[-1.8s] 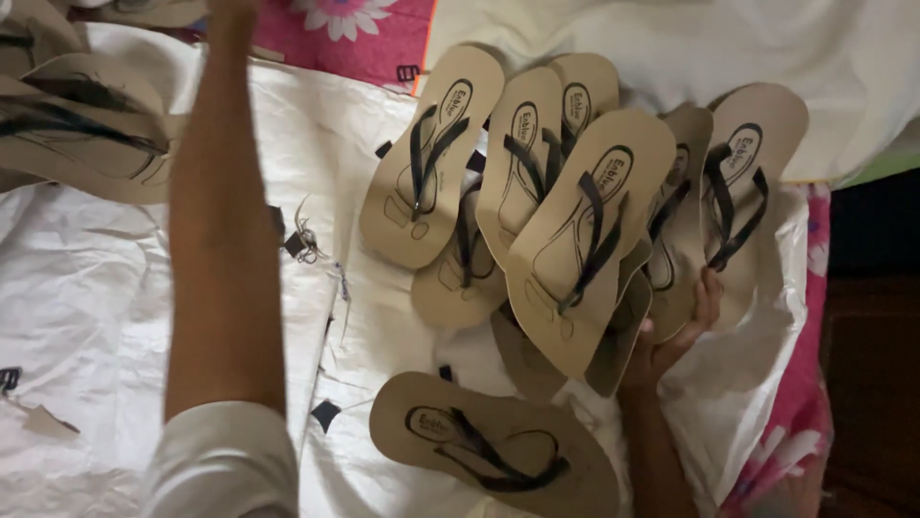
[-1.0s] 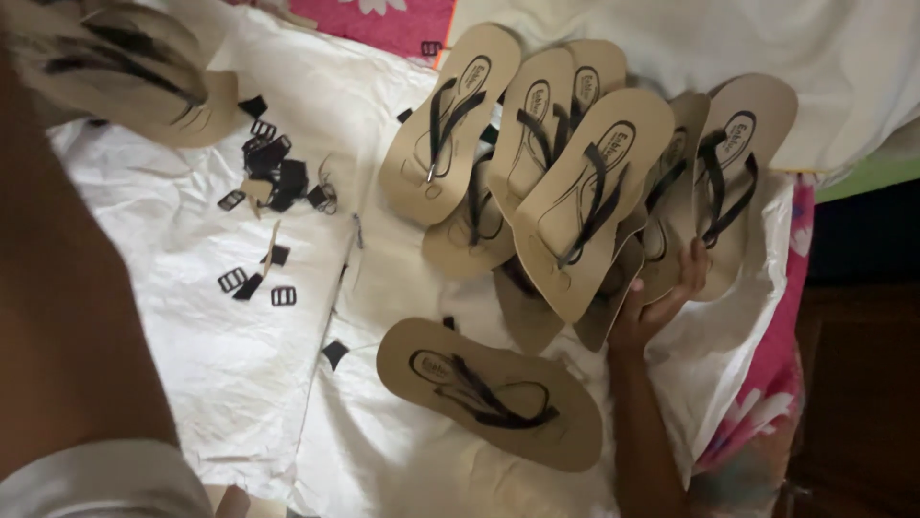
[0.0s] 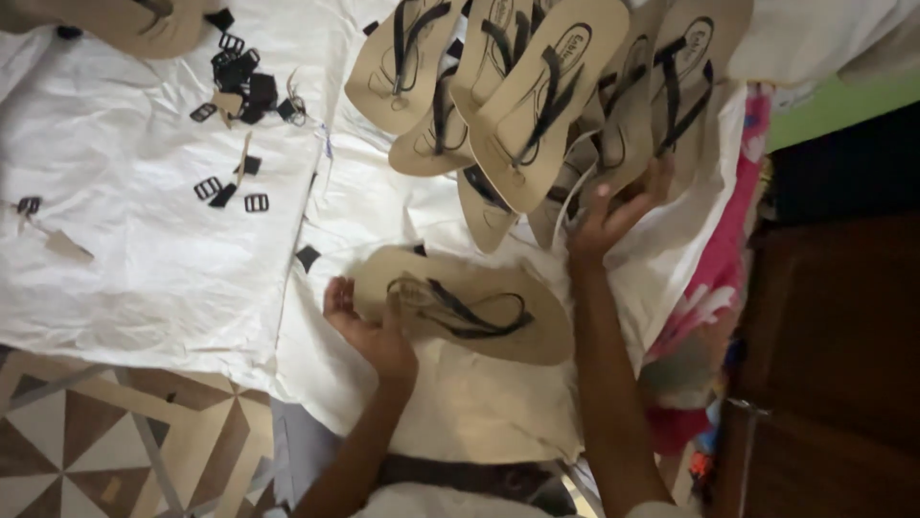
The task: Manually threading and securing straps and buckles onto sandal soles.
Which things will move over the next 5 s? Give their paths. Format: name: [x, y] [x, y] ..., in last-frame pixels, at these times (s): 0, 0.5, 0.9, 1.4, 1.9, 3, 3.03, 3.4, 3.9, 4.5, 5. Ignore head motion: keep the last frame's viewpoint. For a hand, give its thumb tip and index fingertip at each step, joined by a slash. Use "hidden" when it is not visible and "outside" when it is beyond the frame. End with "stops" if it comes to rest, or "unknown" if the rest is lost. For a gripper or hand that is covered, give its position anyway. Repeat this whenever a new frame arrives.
tan flip-flop with black straps: [463, 307] [475, 285] [466, 246] [457, 233] [449, 238] [449, 244] [449, 243] [450, 240] [450, 248] [451, 238] [453, 239]
left hand: [404, 289]/[337, 281] [425, 260]/[405, 253] [395, 225]/[354, 210] [513, 338]/[508, 287] [505, 285]/[487, 274] [497, 289]/[491, 275] [496, 288]/[491, 273] [494, 291]/[487, 280] [495, 293]/[488, 288] [482, 291]/[467, 279] [490, 287]/[475, 286]
right hand: [606, 183]/[652, 161] [585, 373]/[593, 376] [631, 418]/[643, 419] [627, 402]/[633, 396] [605, 371]/[604, 355] [518, 276]/[522, 265] [519, 276]/[523, 265] [516, 279]/[521, 274] [507, 286]/[513, 276] [509, 280]/[518, 273] [508, 286]/[521, 287]

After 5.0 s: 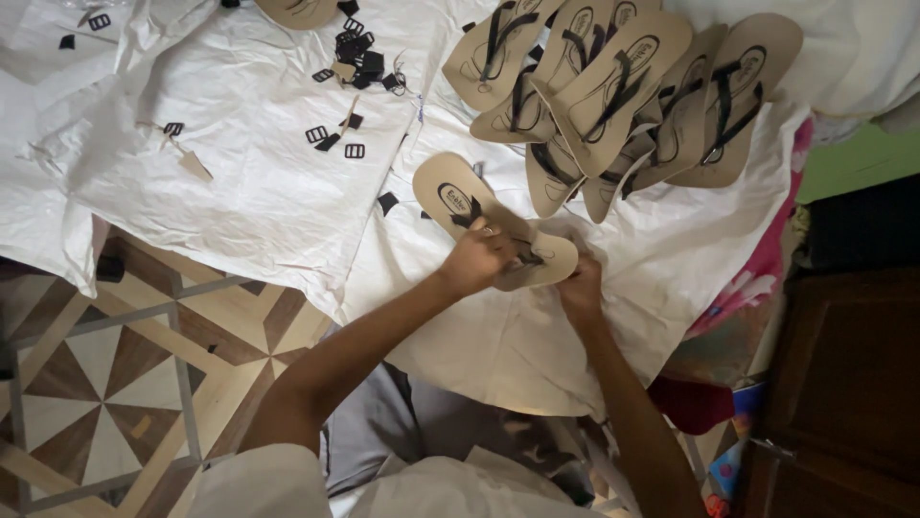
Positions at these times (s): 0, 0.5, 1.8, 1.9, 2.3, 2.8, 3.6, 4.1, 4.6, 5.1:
tan flip-flop with black straps: [493, 223] [492, 225] [479, 229] stops
left hand: [524, 257]/[511, 255] [533, 257]/[523, 247] [512, 251]/[498, 252] [512, 252]/[500, 253] [511, 255]/[500, 259] [514, 254]/[501, 248] [507, 250]/[503, 250] [507, 248]/[505, 247] [532, 261]/[526, 246] [533, 255]/[531, 244]
right hand: [538, 269]/[549, 272] [532, 276]/[553, 246] [539, 263]/[544, 244] [543, 261]/[546, 247] [539, 272]/[538, 258] [539, 263]/[541, 248] stops

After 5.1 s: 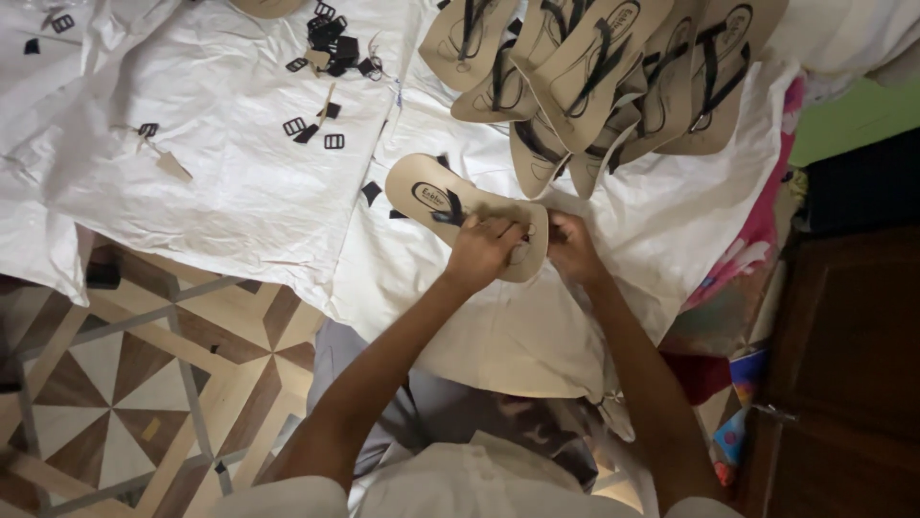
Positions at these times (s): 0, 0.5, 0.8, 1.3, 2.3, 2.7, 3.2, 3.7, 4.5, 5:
left hand: [528, 239]/[526, 228] [520, 233]/[512, 232] [518, 235]/[505, 233] [518, 241]/[507, 237] [513, 240]/[502, 231] [492, 234]/[488, 227] [501, 236]/[492, 234] [514, 234]/[505, 224] [500, 233]/[502, 219] [492, 230]/[490, 222]
right hand: [530, 247]/[535, 230] [531, 241]/[531, 221] [519, 252]/[525, 230] [525, 248]/[525, 233] [510, 244]/[509, 222] [516, 233]/[523, 225] [515, 236]/[527, 242] [517, 236]/[529, 221] [512, 243]/[523, 225] [524, 229]/[522, 215]

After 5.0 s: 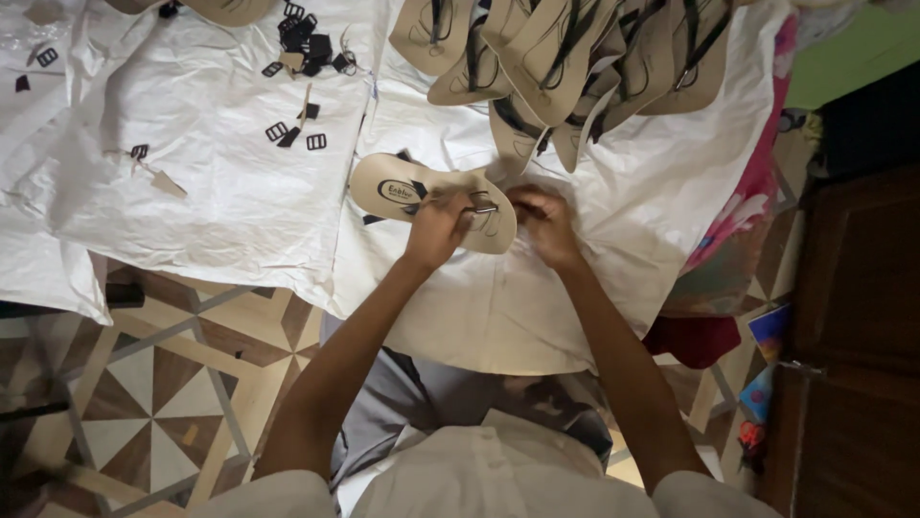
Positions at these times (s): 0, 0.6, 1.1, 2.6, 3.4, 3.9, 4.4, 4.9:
right hand: [509, 212]/[504, 198] [502, 222]/[503, 206] [517, 212]/[516, 193] [505, 217]/[506, 208] [507, 232]/[514, 193] [495, 239]/[499, 212] [499, 228]/[510, 220] [526, 225]/[523, 226]

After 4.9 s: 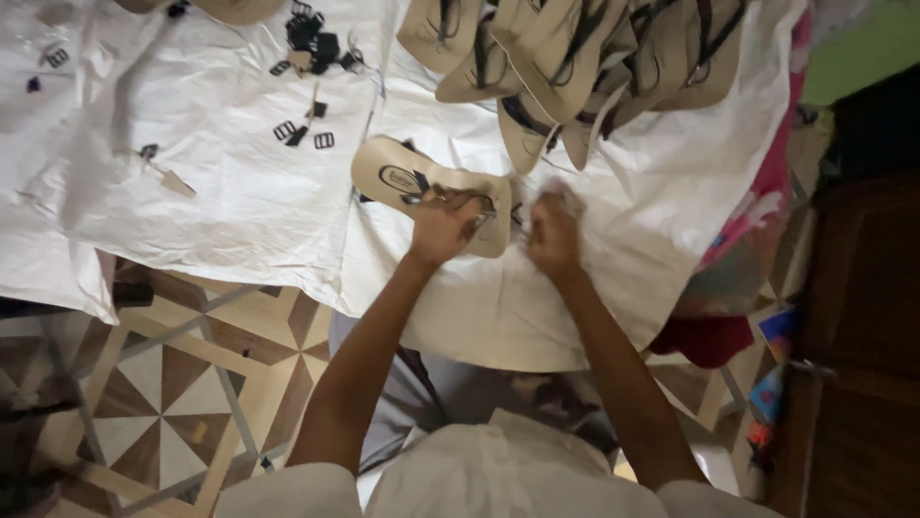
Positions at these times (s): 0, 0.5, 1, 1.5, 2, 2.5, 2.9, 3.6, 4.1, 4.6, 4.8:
tan flip-flop with black straps: [433, 194] [434, 197] [440, 198] [440, 195] [440, 195] [440, 194] [437, 192] [433, 207] [416, 210] stops
thin metal threading tool: hidden hidden hidden hidden hidden [514, 231] [558, 204] hidden hidden hidden hidden
left hand: [484, 218]/[479, 210] [483, 223]/[481, 215] [486, 225]/[489, 220] [487, 225]/[488, 216] [487, 222]/[486, 215] [485, 223]/[485, 216] [481, 221]/[480, 212] [486, 214]/[481, 203] [464, 212]/[463, 197] [457, 204]/[443, 185] [457, 209]/[444, 185]
right hand: [529, 218]/[526, 219] [507, 226]/[506, 223] [527, 228]/[510, 232] [508, 236]/[501, 223] [510, 241]/[514, 238] [520, 245]/[519, 242] [557, 225]/[557, 222] [534, 197]/[532, 196] [531, 195]/[522, 188] [414, 118]/[393, 115] [364, 61]/[365, 66]

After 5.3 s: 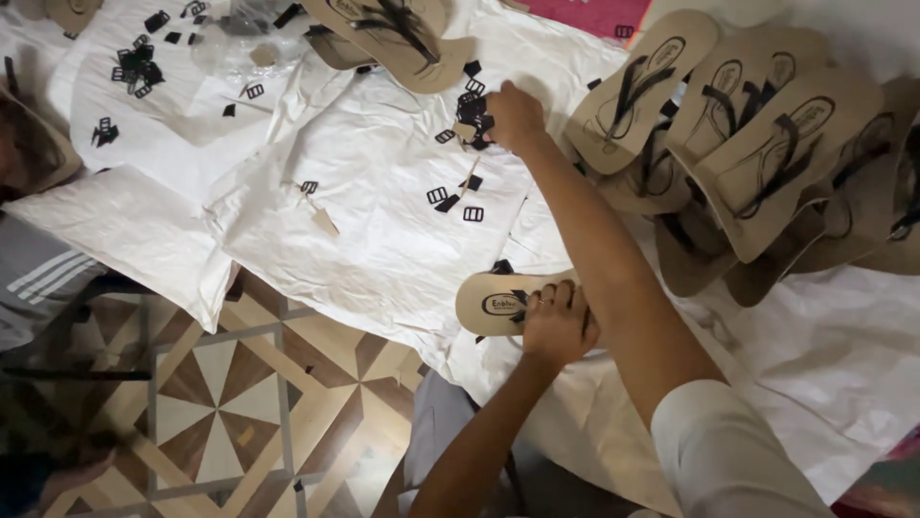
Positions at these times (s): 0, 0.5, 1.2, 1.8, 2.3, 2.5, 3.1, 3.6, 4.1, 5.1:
tan flip-flop with black straps: [535, 304] [547, 298] [538, 306] [526, 275] [549, 261] [551, 255] [545, 261] [546, 268] [545, 268] [543, 281]
small black strap fastener: hidden [611, 223] [659, 285] [643, 290] [631, 302] [632, 303] [628, 305] [621, 299] [618, 312] [637, 303]
left hand: [592, 314]/[578, 286] [591, 311]/[582, 285] [663, 322]/[660, 284] [610, 299]/[611, 293] [618, 303]/[621, 293] [621, 310]/[622, 299] [625, 307]/[620, 295] [616, 299]/[616, 287] [602, 308]/[597, 278] [588, 311]/[597, 299]
right hand: [492, 136]/[496, 113] [613, 219]/[613, 210] [647, 290]/[649, 269] [641, 293]/[641, 284] [634, 305]/[630, 295] [637, 305]/[632, 296] [631, 306]/[632, 301] [636, 308]/[625, 303] [614, 309]/[616, 302] [618, 306]/[621, 296]

